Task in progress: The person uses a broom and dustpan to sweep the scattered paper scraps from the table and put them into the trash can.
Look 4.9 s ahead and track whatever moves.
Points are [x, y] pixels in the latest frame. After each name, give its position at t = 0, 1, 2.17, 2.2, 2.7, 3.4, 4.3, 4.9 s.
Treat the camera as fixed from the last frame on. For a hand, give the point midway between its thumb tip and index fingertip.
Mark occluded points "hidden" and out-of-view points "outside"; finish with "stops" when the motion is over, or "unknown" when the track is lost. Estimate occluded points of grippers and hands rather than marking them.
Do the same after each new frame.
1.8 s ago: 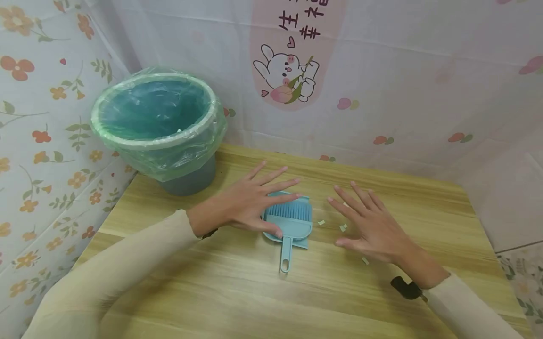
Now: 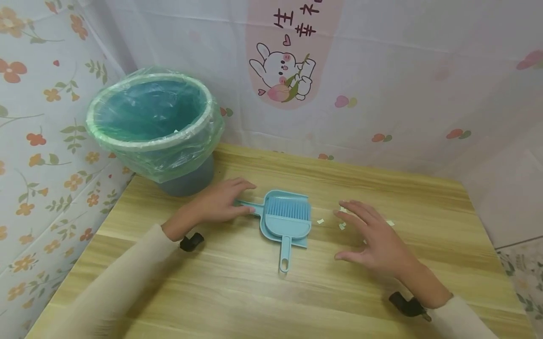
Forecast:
light blue hand brush: [288, 223] [288, 223] [284, 218] [284, 218] [285, 205] [298, 210] [305, 211] [306, 213]
left hand: [258, 199] [257, 203] [260, 210] [260, 210] [260, 210] [261, 214] [264, 218] [264, 220]
right hand: [336, 235] [287, 252] [283, 252] [283, 252] [287, 226] [309, 199] [317, 199] [316, 202]

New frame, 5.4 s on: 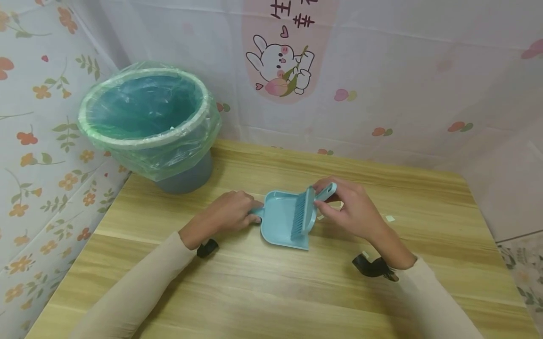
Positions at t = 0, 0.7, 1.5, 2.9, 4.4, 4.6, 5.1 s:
light blue hand brush: [308, 209] [311, 209] [380, 208] [361, 196] [314, 213] [308, 210] [331, 219]
bunch of pale paper scraps: [343, 207] [343, 207] [343, 207] [343, 207] [305, 222] [289, 224] [289, 224]
right hand: [319, 200] [323, 200] [401, 198] [367, 191] [319, 203] [316, 199] [339, 208]

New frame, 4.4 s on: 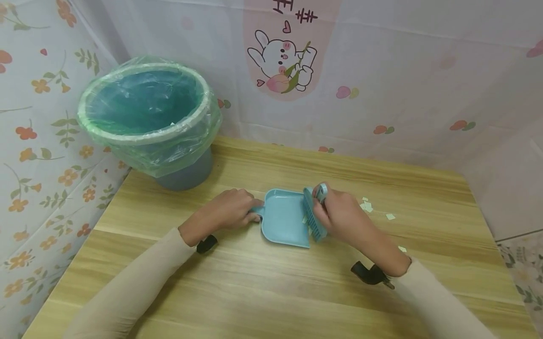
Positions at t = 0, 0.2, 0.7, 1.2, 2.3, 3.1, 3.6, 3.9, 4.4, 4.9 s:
light blue dustpan: [284, 218] [284, 218] [283, 218] [284, 218] [284, 218] [283, 218] [284, 218] [282, 217] [281, 210] [276, 198]
light blue hand brush: [315, 211] [309, 209] [332, 217] [307, 205] [301, 206] [357, 207] [353, 214] stops
bunch of pale paper scraps: [305, 220] [289, 222] [289, 222] [289, 222] [289, 222] [289, 222] [289, 222] [288, 221] [288, 215] [283, 203]
left hand: [263, 215] [263, 215] [263, 215] [263, 215] [263, 216] [263, 214] [262, 217] [262, 215] [260, 206] [251, 196]
right hand: [320, 201] [317, 198] [340, 206] [316, 197] [310, 198] [376, 194] [370, 201] stops

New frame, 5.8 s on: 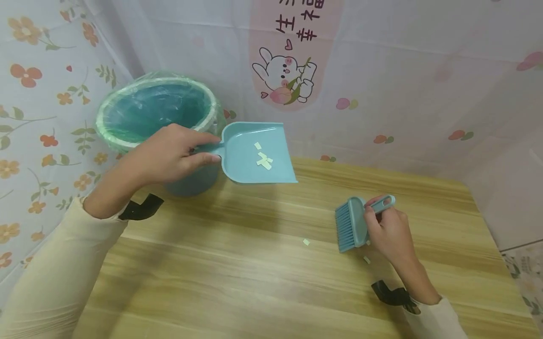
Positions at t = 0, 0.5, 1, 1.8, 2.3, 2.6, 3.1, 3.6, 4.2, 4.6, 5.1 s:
light blue dustpan: [255, 153] [221, 118] [182, 103] [148, 105] [150, 108] [152, 109] [159, 114] [155, 111] stops
bunch of pale paper scraps: [264, 159] [232, 125] [196, 108] [162, 111] [164, 115] [163, 113] [172, 122] [173, 124] [179, 127] [181, 127] hidden
left hand: [222, 153] [184, 123] [142, 106] [110, 109] [118, 105] [118, 110] [121, 116] [117, 112] [120, 116] stops

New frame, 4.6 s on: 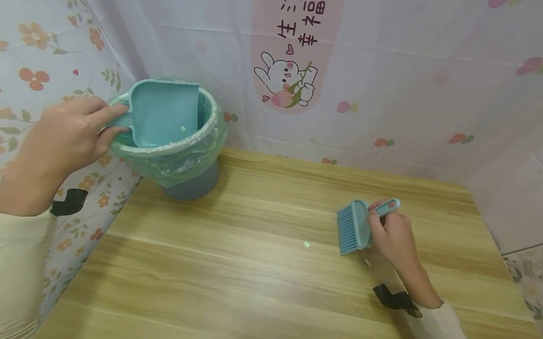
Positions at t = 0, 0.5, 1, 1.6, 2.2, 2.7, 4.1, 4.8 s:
light blue dustpan: [163, 113] [161, 112] [156, 106] [151, 87] [185, 99] [226, 138] [278, 219] [278, 226]
left hand: [125, 119] [125, 118] [119, 111] [108, 95] [139, 108] [185, 145] [253, 214] [257, 221]

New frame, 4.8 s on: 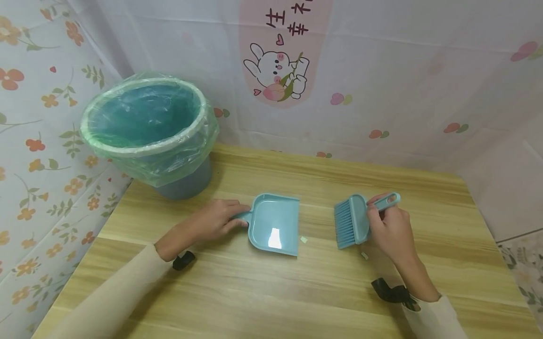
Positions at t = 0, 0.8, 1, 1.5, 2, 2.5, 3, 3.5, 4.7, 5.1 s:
light blue hand brush: [356, 219] [357, 219] [357, 219] [357, 220] [356, 219] [349, 222] [336, 236] [320, 242] [336, 234] [366, 227]
right hand: [374, 204] [375, 205] [375, 205] [376, 205] [374, 204] [364, 210] [347, 229] [328, 244] [352, 221] [386, 214]

